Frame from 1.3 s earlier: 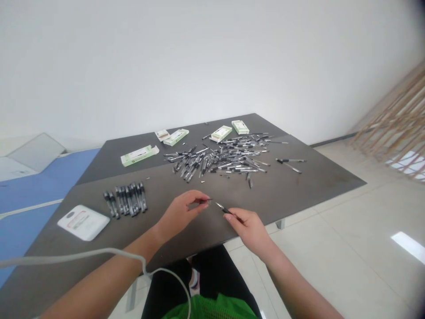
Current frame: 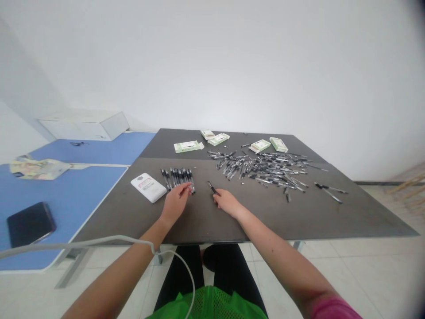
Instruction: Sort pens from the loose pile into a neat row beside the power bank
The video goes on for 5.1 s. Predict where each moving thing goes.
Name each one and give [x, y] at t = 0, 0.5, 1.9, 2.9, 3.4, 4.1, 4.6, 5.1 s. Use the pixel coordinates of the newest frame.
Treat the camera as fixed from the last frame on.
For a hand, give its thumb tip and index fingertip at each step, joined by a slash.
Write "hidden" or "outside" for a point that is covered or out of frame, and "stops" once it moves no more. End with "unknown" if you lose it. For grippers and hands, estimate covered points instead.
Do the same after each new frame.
clear pen with black grip: [213, 189] [199, 186] stops
left hand: [189, 190]/[191, 185] [183, 190]/[185, 186] [226, 186]/[228, 185] [225, 186]/[228, 185] [225, 186]/[229, 185] [226, 186]/[229, 183] [257, 172]/[258, 171] [258, 173]/[255, 171]
right hand: [214, 195]/[212, 199] [216, 207]/[214, 198] [293, 171]/[289, 171] [263, 167]/[261, 166] [239, 172]/[240, 170] [264, 166]/[263, 171] [278, 200]/[274, 203] [281, 198]/[276, 202]

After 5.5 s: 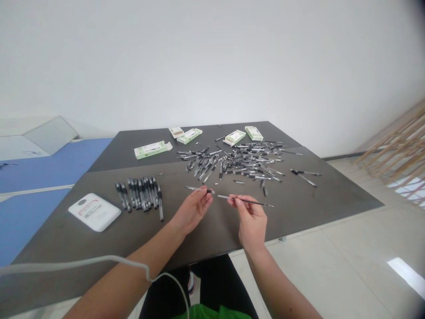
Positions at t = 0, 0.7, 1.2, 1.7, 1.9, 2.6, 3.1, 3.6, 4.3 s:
clear pen with black grip: [201, 190] [202, 193] [207, 196] [239, 195] [242, 204] [210, 184] [202, 192] [202, 191] [205, 201]
thin pen ink refill: [246, 200] [241, 199] [216, 196] hidden hidden hidden hidden hidden hidden
small silver pen tip: hidden hidden [216, 184] [216, 184] [217, 183] [190, 178] [190, 182] [194, 184] [195, 185]
left hand: [206, 191]/[207, 189] [207, 194]/[208, 192] [211, 195]/[214, 195] [211, 187]/[214, 183] [217, 185]/[218, 187] [189, 181]/[191, 180] [187, 182]/[189, 182] [195, 187]/[196, 185] [195, 186]/[200, 186]
right hand: [238, 201]/[239, 199] [233, 199]/[232, 197] [213, 205]/[213, 193] [249, 190]/[244, 187] [244, 192]/[238, 190] [208, 185]/[201, 186] [198, 194]/[192, 192] [200, 191]/[192, 190] [199, 190]/[197, 196]

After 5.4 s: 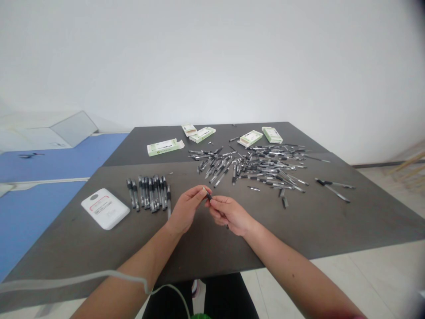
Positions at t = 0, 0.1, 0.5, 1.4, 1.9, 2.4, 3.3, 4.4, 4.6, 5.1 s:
clear pen with black grip: [216, 208] [218, 208] [252, 200] [252, 216] [245, 216] [223, 207] hidden hidden hidden hidden
clear pen with black grip: hidden hidden hidden hidden hidden hidden hidden [249, 183] [249, 182] [236, 188]
clear pen cap with black clip: hidden hidden [236, 178] [241, 195] [239, 204] hidden hidden hidden hidden hidden
left hand: [207, 191]/[211, 193] [208, 190]/[213, 192] [238, 181]/[240, 178] [244, 200]/[246, 200] [243, 209]/[245, 210] [209, 206]/[212, 200] [196, 187]/[200, 182] [228, 166]/[226, 167] [228, 167]/[226, 167] [223, 160]/[222, 167]
right hand: [210, 202]/[207, 207] [212, 201]/[208, 207] [254, 197]/[245, 198] [253, 220]/[246, 227] [246, 222]/[237, 222] [225, 216]/[220, 224] [228, 193]/[225, 190] [253, 174]/[250, 178] [253, 174]/[250, 178] [233, 185]/[231, 188]

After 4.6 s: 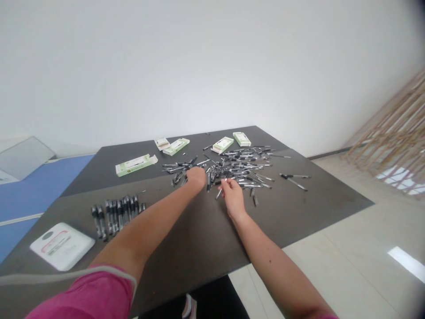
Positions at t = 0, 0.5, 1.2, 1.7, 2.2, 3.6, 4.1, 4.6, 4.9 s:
clear pen with black grip: [221, 189] [209, 197] [206, 198] [217, 189] [218, 187] [176, 215] [173, 212] [181, 220] [176, 212]
left hand: [203, 177]/[202, 177] [193, 172]/[194, 179] [198, 183]/[199, 183] [203, 172]/[206, 170] [204, 168]/[205, 168] [160, 205]/[161, 204] [162, 204]/[167, 202] [164, 204]/[170, 203] [164, 205]/[170, 204]
right hand: [223, 180]/[222, 185] [205, 194]/[205, 198] [203, 198]/[202, 201] [218, 184]/[216, 187] [216, 185]/[214, 189] [174, 221]/[178, 227] [174, 213]/[175, 213] [174, 214]/[170, 218] [173, 216]/[174, 216]

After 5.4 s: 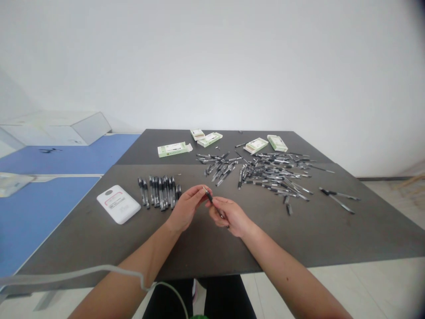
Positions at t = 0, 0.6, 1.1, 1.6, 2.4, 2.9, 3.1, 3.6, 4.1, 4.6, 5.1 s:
clear pen with black grip: [215, 206] [216, 198] [235, 186] [227, 186] [220, 195] [217, 194] [209, 200] [203, 207] [205, 213] [206, 206] [185, 207]
clear pen cap with black clip: hidden hidden hidden [204, 168] [209, 183] [204, 182] [188, 188] [188, 198] [196, 208] hidden hidden
left hand: [206, 190]/[210, 191] [209, 190]/[212, 192] [206, 170]/[203, 174] [210, 170]/[209, 167] [214, 186]/[211, 185] [206, 185]/[206, 181] [186, 188]/[187, 186] [185, 198]/[188, 196] [197, 207]/[200, 206] [186, 192]/[191, 190] [171, 209]/[176, 197]
right hand: [211, 201]/[206, 204] [212, 199]/[209, 203] [234, 183]/[229, 188] [224, 189]/[220, 193] [217, 196]/[215, 203] [214, 197]/[210, 202] [207, 202]/[205, 207] [203, 209]/[202, 215] [205, 214]/[204, 220] [208, 210]/[206, 216] [185, 212]/[185, 203]

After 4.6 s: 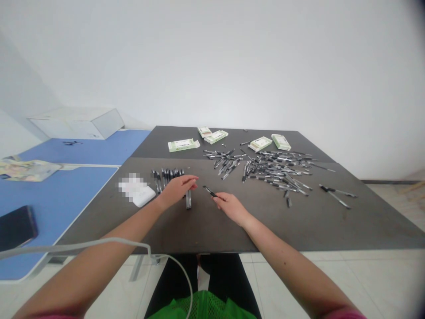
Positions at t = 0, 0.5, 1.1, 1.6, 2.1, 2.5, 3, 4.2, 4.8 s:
clear pen with black grip: [214, 195] [194, 195] hidden hidden hidden [193, 187] stops
clear pen with black grip: hidden hidden [227, 172] [230, 172] [227, 180] [231, 185] [233, 188] [234, 190] [239, 181]
left hand: [197, 182]/[200, 180] [183, 196]/[187, 187] [202, 189]/[205, 183] [225, 179]/[221, 179] [220, 192]/[218, 193] [228, 198]/[225, 203] [226, 202]/[226, 206] [226, 201]/[226, 204] [232, 193]/[233, 195]
right hand: [215, 199]/[212, 204] [194, 200]/[193, 193] [233, 181]/[232, 174] [254, 175]/[250, 174] [237, 183]/[234, 184] [231, 183]/[231, 188] [268, 169]/[262, 171] [262, 169]/[259, 173] [240, 180]/[235, 178]

